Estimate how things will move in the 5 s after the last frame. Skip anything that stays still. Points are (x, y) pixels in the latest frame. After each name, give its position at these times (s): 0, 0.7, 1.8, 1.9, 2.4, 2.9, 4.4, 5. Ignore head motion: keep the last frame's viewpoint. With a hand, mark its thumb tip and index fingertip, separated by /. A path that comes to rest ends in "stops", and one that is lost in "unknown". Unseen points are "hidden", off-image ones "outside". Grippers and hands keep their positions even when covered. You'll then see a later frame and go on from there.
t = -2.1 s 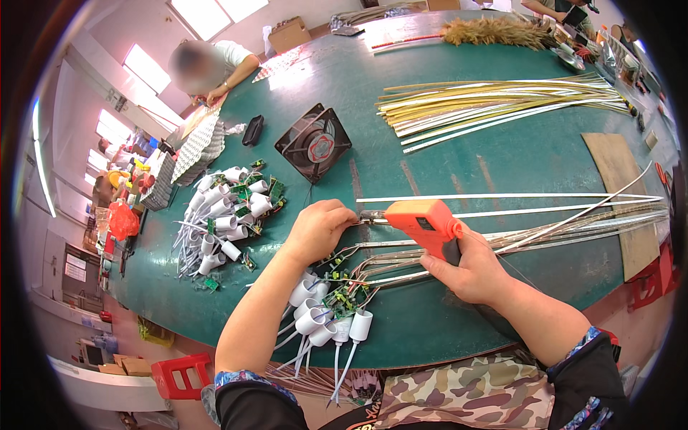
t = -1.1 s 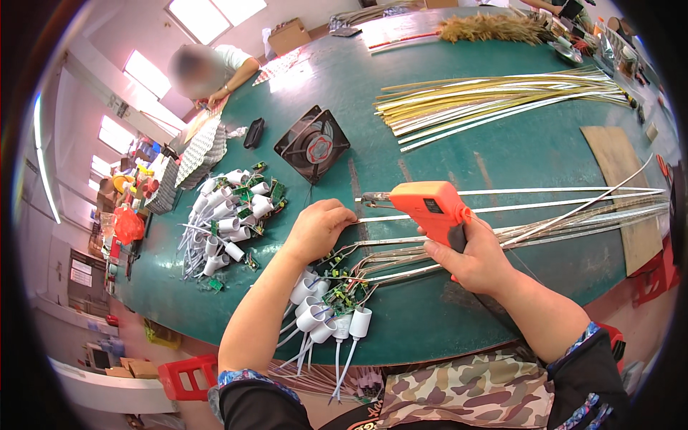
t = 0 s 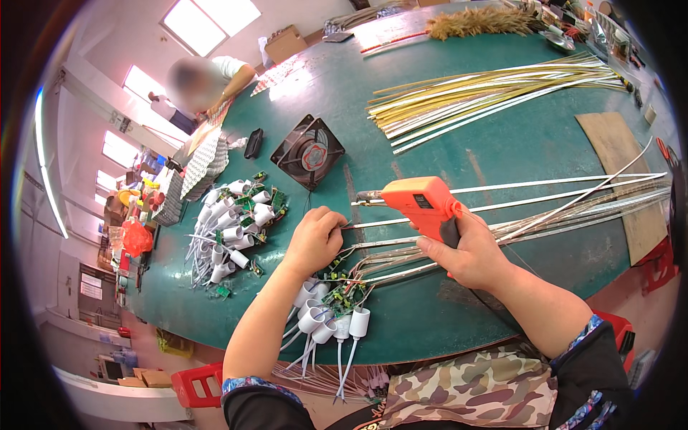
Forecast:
orange soldering gun: (425, 203) (427, 201) (422, 208) (421, 211) (414, 220) (422, 210) (478, 160) (478, 162)
long white LED strip: (501, 204) (501, 205) (500, 205) (499, 205) (498, 205) hidden (457, 228) (457, 228)
right hand: (422, 245)/(424, 207) (423, 242)/(426, 206) (421, 249)/(424, 211) (420, 250)/(423, 212) (416, 258)/(418, 225) (422, 250)/(423, 217) (466, 198)/(466, 169) (470, 197)/(469, 169)

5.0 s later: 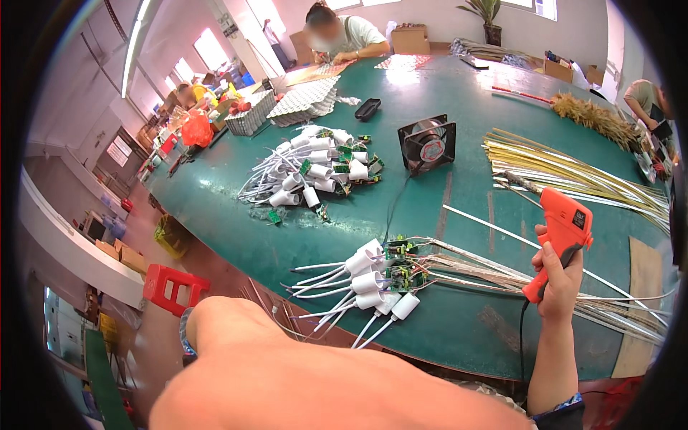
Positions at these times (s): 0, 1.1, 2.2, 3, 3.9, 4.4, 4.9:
orange soldering gun: (563, 224) (550, 228) (544, 215) (544, 226) (577, 203) (539, 215) (505, 226)
white socket with green circuit board and wires: hidden hidden (472, 277) (480, 257) (384, 197) (377, 194) (374, 190)
left hand: (336, 353)/(341, 347) (343, 206)/(341, 191) (471, 270)/(482, 244) (492, 272)/(493, 263) (436, 203)/(434, 199) (438, 205)/(432, 205) (440, 205)/(433, 206)
right hand: (547, 245)/(553, 226) (539, 251)/(536, 230) (516, 254)/(530, 229) (509, 259)/(523, 240) (549, 235)/(558, 206) (525, 236)/(532, 213) (493, 252)/(502, 229)

